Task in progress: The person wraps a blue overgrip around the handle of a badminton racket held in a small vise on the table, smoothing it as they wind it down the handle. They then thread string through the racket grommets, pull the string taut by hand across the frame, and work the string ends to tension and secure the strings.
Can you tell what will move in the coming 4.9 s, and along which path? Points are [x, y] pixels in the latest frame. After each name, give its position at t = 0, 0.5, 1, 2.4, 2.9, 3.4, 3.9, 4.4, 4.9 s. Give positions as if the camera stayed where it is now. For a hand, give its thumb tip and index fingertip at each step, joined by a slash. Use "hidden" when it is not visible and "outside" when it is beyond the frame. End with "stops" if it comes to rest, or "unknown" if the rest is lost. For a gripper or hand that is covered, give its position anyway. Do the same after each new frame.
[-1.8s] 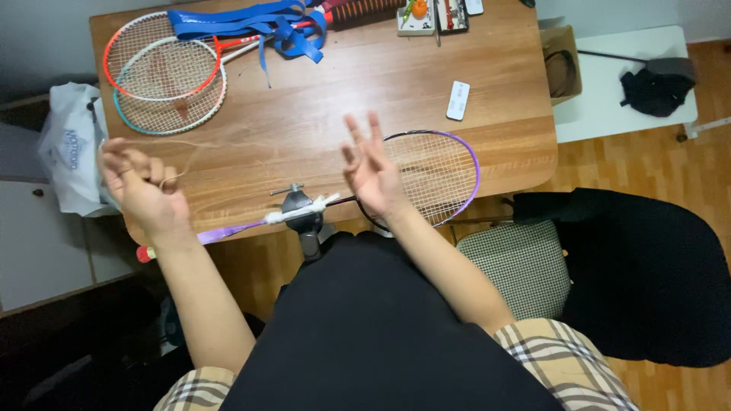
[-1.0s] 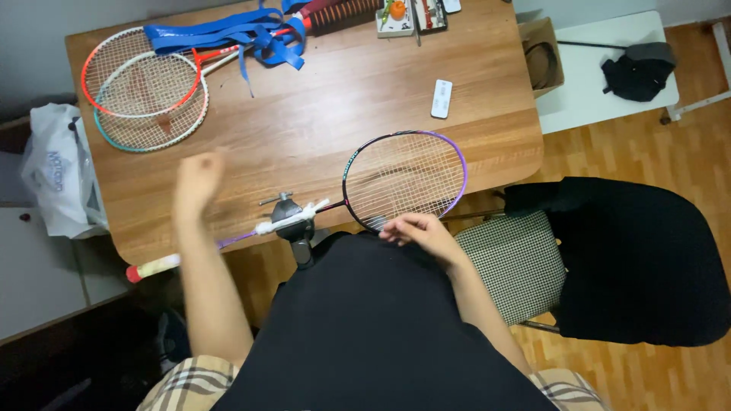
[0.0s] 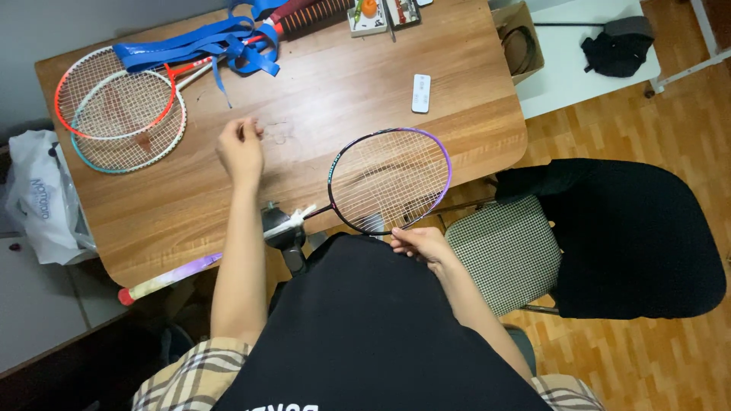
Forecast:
thin white racket string: [274, 135] [283, 150] [399, 233] [383, 270] [414, 245] [386, 266] [402, 256] [370, 264] [360, 265]
left hand: [250, 120]/[257, 123] [327, 164]/[334, 158] [396, 238]/[403, 238] [354, 278]/[365, 276] [414, 256]/[420, 261] [367, 289]/[371, 284] [393, 248]/[394, 236] [352, 282]/[356, 275] [298, 271]/[294, 273]
right hand: [395, 231]/[393, 240] [396, 232]/[394, 234] [405, 231]/[402, 232] [395, 242]/[390, 243] [424, 270]/[427, 258] [415, 248]/[402, 247] [420, 264]/[422, 269] [397, 256]/[385, 245] [453, 241]/[458, 256]

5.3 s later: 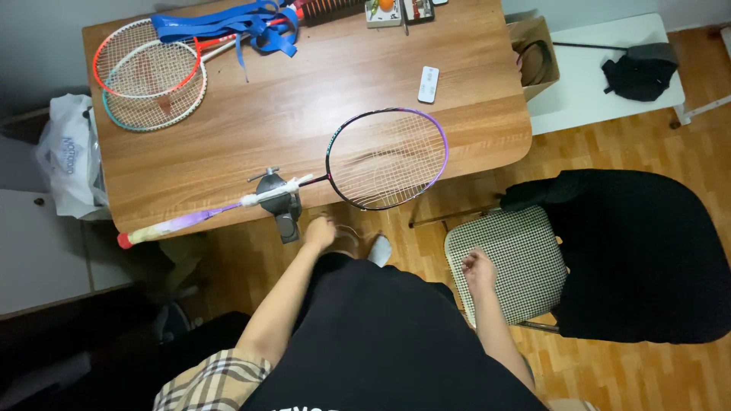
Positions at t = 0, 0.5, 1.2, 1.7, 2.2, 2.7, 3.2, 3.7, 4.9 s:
thin white racket string: [354, 234] [393, 212] [374, 209] [361, 115] [355, 101] [350, 69] [301, 61] [290, 56] [301, 50]
left hand: [332, 224]/[330, 226] [389, 216]/[400, 219] [388, 224]/[383, 224] [337, 153]/[343, 157] [352, 109]/[350, 102] [322, 66]/[323, 68] [249, 46]/[262, 38] [232, 27]/[238, 44] [268, 61]/[275, 52]
right hand: [476, 249]/[475, 244] [407, 125]/[404, 118] [355, 120]/[360, 111] [357, 111]/[366, 120] [351, 72]/[356, 94] [368, 60]/[370, 69] [323, 52]/[325, 67] [311, 53]/[313, 53] [315, 10]/[326, 32]

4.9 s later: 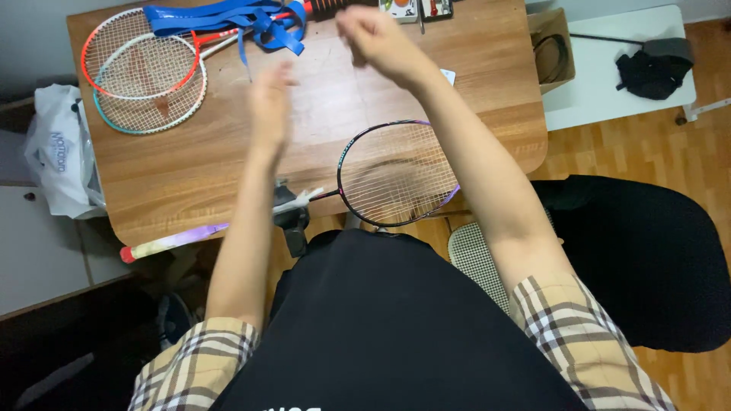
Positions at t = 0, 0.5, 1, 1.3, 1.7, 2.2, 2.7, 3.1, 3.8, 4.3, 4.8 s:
thin white racket string: [320, 66] [266, 84] [317, 67] [317, 111] [306, 129] [322, 146] [389, 232] [399, 246] [407, 235] [398, 238] [405, 244]
left hand: [283, 77]/[290, 65] [209, 34]/[224, 42] [290, 66]/[302, 65] [294, 100]/[285, 76] [278, 139]/[273, 126] [307, 183]/[307, 172] [369, 242]/[374, 232] [392, 257]/[392, 252] [396, 231]/[407, 229] [403, 264]/[405, 265] [399, 234]/[406, 231]
right hand: [339, 27]/[349, 48] [327, 99]/[328, 99] unknown

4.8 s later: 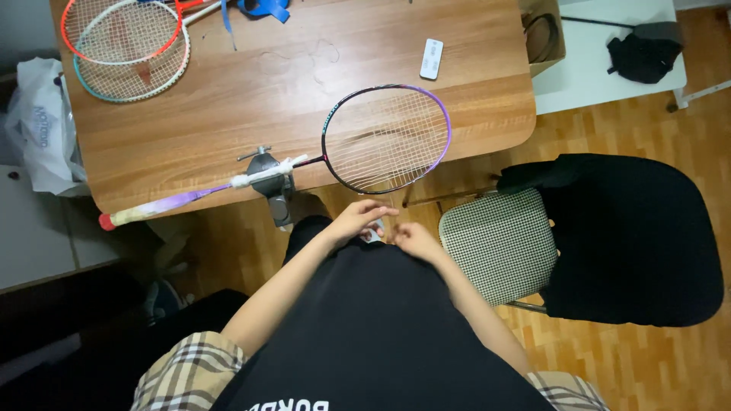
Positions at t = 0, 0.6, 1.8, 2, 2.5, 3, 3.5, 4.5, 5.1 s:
thin white racket string: [388, 223] [371, 211] [390, 221] [392, 222] [349, 213] [358, 220] [406, 226] [359, 220] [385, 200]
left hand: [381, 211]/[389, 209] [363, 212]/[363, 214] [366, 207]/[376, 201] [379, 204]/[388, 214] [333, 220]/[333, 230] [317, 213]/[315, 219] [388, 201]/[397, 205] [308, 213]/[299, 215] [364, 159]/[368, 173]
right hand: [393, 237]/[388, 237] [395, 203]/[382, 203] [439, 257]/[438, 267] [430, 261]/[430, 270] [382, 205]/[372, 197] [419, 216]/[418, 226] [443, 241]/[443, 247] [440, 210]/[441, 224] [428, 239]/[435, 229]

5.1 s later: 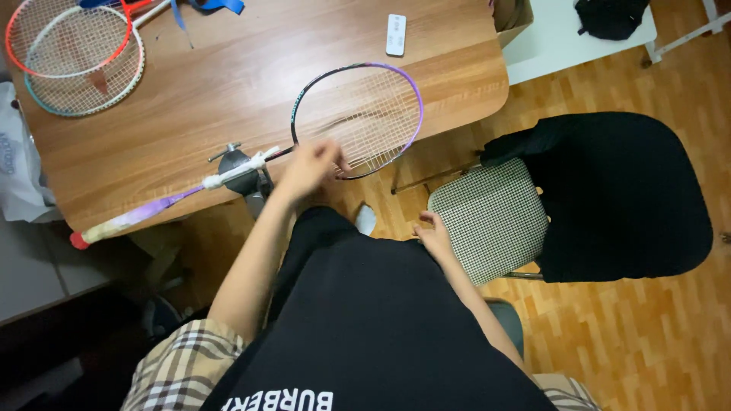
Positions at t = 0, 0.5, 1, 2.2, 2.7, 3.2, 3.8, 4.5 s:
thin white racket string: [365, 188] [320, 78] [318, 67] [325, 76] [320, 75] [314, 73] [312, 61] [236, 82]
left hand: [336, 147]/[342, 162] [315, 74]/[317, 72] [316, 67]/[315, 67] [316, 79]/[314, 82] [319, 78]/[312, 82] [308, 77]/[303, 75] [297, 55]/[300, 66] [235, 77]/[258, 64]
right hand: [415, 224]/[421, 213] [378, 196]/[376, 184] [355, 159]/[363, 165] [317, 87]/[325, 88] [311, 81]/[320, 76] [313, 76]/[319, 76] [325, 36]/[322, 42] [216, 95]/[210, 94]

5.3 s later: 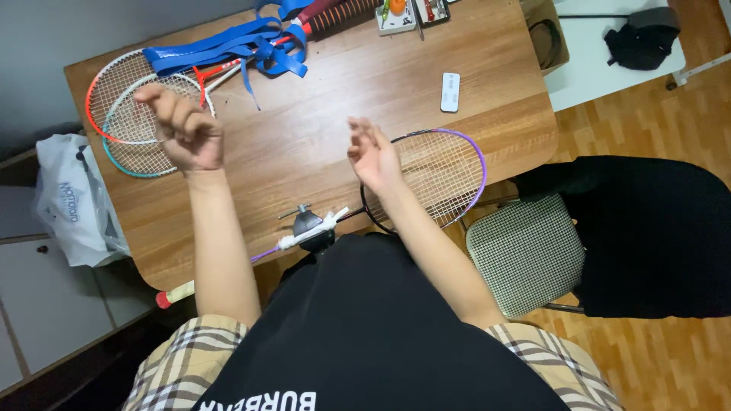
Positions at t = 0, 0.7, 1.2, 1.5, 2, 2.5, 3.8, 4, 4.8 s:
thin white racket string: [280, 126] [349, 161] [340, 136] [333, 128] [328, 134] [272, 119] [248, 144] [286, 163] [246, 150]
left hand: [155, 98]/[145, 108] [350, 142]/[344, 140] [339, 123]/[339, 125] [312, 121]/[313, 127] [302, 125]/[308, 133] [198, 98]/[208, 94] [169, 110]/[179, 107] [272, 120]/[286, 129] [163, 103]/[176, 102]
right hand: [372, 127]/[358, 124] [330, 166]/[322, 166] [340, 151]/[338, 142] [375, 130]/[364, 126] [370, 134]/[360, 133] [373, 121]/[362, 115] [365, 139]/[358, 128] [324, 184]/[307, 183] [348, 159]/[343, 138]

